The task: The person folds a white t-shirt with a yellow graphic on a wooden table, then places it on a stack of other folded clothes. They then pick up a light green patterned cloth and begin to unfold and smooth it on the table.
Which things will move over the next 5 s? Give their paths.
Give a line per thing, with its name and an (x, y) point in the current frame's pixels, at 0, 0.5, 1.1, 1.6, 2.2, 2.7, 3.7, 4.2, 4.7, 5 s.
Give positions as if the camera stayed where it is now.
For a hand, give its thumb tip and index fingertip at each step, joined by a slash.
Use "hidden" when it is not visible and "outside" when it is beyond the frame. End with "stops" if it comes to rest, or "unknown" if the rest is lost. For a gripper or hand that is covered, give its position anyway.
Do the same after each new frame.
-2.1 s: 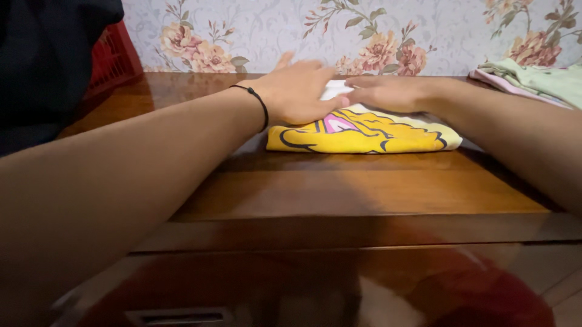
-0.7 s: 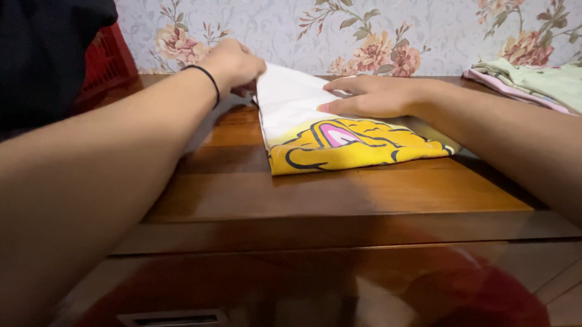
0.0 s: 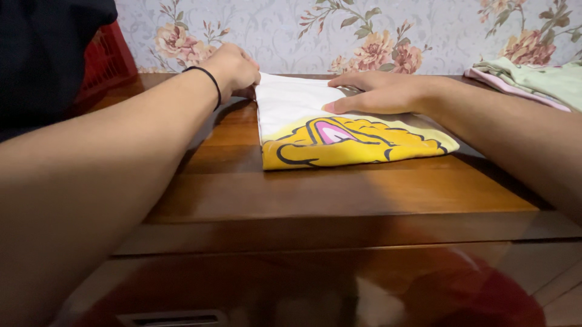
white t-shirt with yellow graphic: (342, 121) (340, 121) (336, 119) (335, 119) (334, 120) (334, 118) (340, 116) (346, 120) (354, 107) (336, 99)
left hand: (259, 80)/(258, 69) (264, 77)/(263, 75) (261, 83)/(262, 78) (261, 77)/(250, 84) (259, 80)/(256, 81) (259, 80)/(263, 72) (298, 90)/(284, 77) (353, 110)/(334, 84) (342, 88)/(321, 72) (328, 41)/(327, 73)
right hand: (330, 112)/(332, 85) (328, 112)/(333, 87) (326, 112)/(333, 86) (326, 113)/(334, 88) (327, 114)/(333, 89) (328, 114)/(333, 88) (360, 88)/(365, 82) (362, 89)/(376, 94) (364, 69)/(366, 70) (350, 64)/(336, 52)

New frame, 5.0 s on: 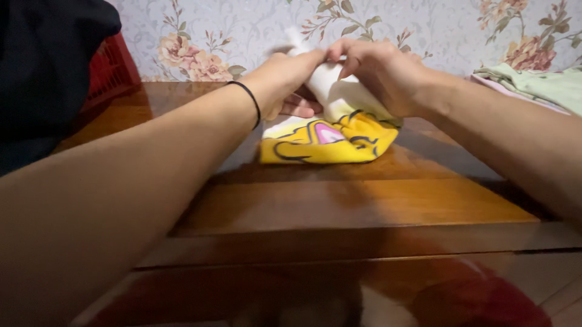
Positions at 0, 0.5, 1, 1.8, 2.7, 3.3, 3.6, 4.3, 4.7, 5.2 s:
white t-shirt with yellow graphic: (335, 107) (352, 52) (345, 101) (370, 113) (328, 140) (328, 140) (329, 138) (342, 122) (320, 127) (297, 139)
left hand: (326, 51)/(325, 81) outside (280, 77)/(286, 79) (264, 78)/(263, 88) (259, 82)/(261, 84) (259, 87)/(266, 85) (257, 87)/(266, 86) (258, 84)/(261, 76) (290, 90)/(274, 90) (345, 112)/(333, 98)
right hand: (348, 73)/(334, 62) (366, 25)/(339, 51) (368, 77)/(361, 91) (367, 76)/(380, 67) (295, 130)/(308, 121) (294, 131)/(311, 125) (298, 126)/(318, 124) (320, 97)/(322, 90) (341, 84)/(353, 95) (360, 99)/(361, 104)

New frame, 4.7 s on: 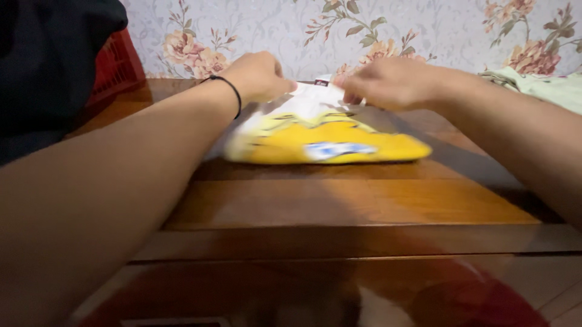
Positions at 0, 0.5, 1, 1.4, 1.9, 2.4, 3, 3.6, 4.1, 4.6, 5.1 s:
white t-shirt with yellow graphic: (323, 125) (300, 137) (301, 134) (295, 133) (305, 127) (320, 124) (326, 129) (374, 156) (398, 164) stops
left hand: (293, 88)/(278, 87) (349, 110)/(337, 96) (330, 101)/(314, 99) (322, 85)/(314, 86) (320, 85)/(310, 82) (384, 139)/(359, 112) (295, 106)/(287, 91) (321, 103)/(296, 110) (298, 104)/(304, 105) (310, 96)/(319, 91) (315, 85)/(313, 88)
right hand: (345, 82)/(357, 93) (364, 97)/(365, 102) (355, 83)/(358, 86) (349, 82)/(352, 93) (351, 71)/(358, 80) (365, 81)/(367, 82) (380, 83)/(395, 110) (380, 111)/(390, 113) (362, 113)/(369, 116) (374, 81)/(369, 90) (355, 105)/(352, 99)

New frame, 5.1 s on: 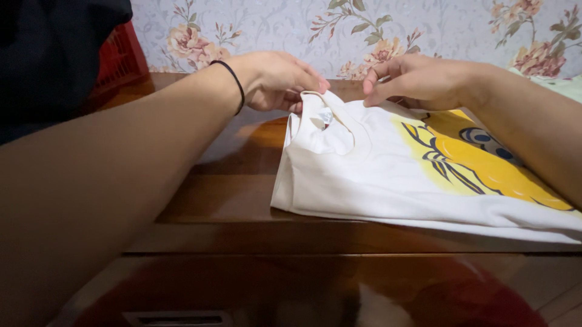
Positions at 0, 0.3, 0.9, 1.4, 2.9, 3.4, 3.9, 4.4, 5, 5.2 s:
white t-shirt with yellow graphic: (411, 163) (409, 164) (397, 158) (391, 152) (385, 148) (377, 155) (407, 162) (400, 166) (371, 154) (366, 152)
left hand: (327, 84)/(324, 87) (318, 70)/(319, 72) (303, 99)/(299, 104) (310, 67)/(307, 70) (295, 90)/(296, 89) (300, 108)/(287, 98) (320, 90)/(302, 98) (299, 93)/(295, 96) (312, 76)/(310, 70) (346, 111)/(316, 102)
right hand: (366, 105)/(364, 100) (367, 107)/(370, 103) (363, 107)/(365, 104) (361, 98)/(361, 104) (359, 104)/(358, 105) (341, 109)/(334, 96) (387, 106)/(416, 129) (415, 93)/(410, 99) (387, 105)/(397, 105) (357, 138)/(383, 108)

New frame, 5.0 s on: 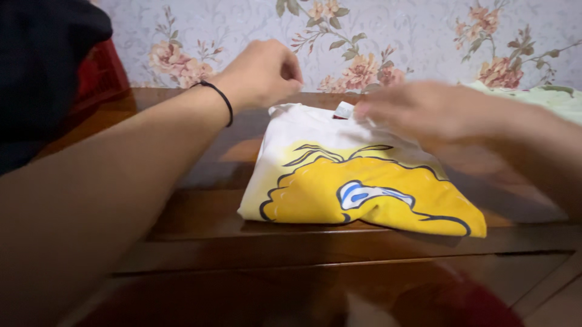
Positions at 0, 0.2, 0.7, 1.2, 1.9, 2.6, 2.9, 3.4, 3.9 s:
white t-shirt with yellow graphic: (353, 166) (348, 165) (352, 161) (334, 142) (322, 146) (316, 145) (316, 146) (315, 144) (310, 144)
left hand: (294, 90)/(292, 84) (327, 125)/(299, 115) (345, 134)/(317, 131) (327, 120)/(301, 114) (304, 109)/(314, 100) (309, 122)/(314, 116) (310, 124)/(314, 117) (309, 117)/(308, 106) (308, 119)/(299, 106)
right hand: (366, 119)/(376, 118) (338, 153)/(363, 122) (350, 146)/(367, 121) (332, 110)/(329, 104) (309, 98)/(315, 109) (322, 108)/(324, 109) (324, 115)/(327, 117) (325, 121)/(322, 116) (319, 123)/(318, 108)

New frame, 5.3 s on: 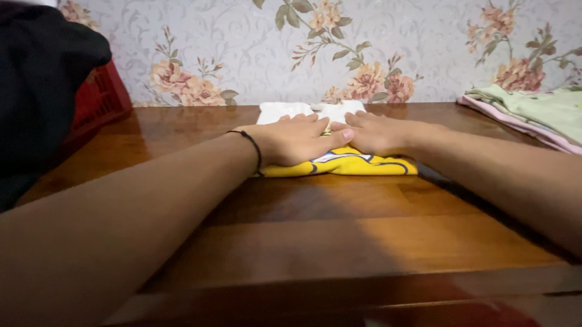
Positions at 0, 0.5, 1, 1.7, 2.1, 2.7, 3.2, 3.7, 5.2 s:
white t-shirt with yellow graphic: (326, 139) (331, 136) (330, 138) (330, 138) (331, 135) (330, 137) (329, 136) (334, 145) (345, 144)
left hand: (352, 137)/(340, 124) (330, 120)/(309, 117) (363, 159)/(355, 151) (309, 128)/(294, 114) (317, 137)/(294, 114) (314, 147)/(293, 119) (315, 147)/(293, 119) (316, 124)/(298, 112) (301, 111)/(292, 110)
right hand: (342, 133)/(342, 122) (359, 108)/(369, 104) (373, 111)/(385, 125) (377, 147)/(403, 149) (389, 152)/(412, 149) (385, 77)/(382, 80) (368, 92)/(371, 92) (314, 104)/(327, 76) (331, 111)/(336, 110)

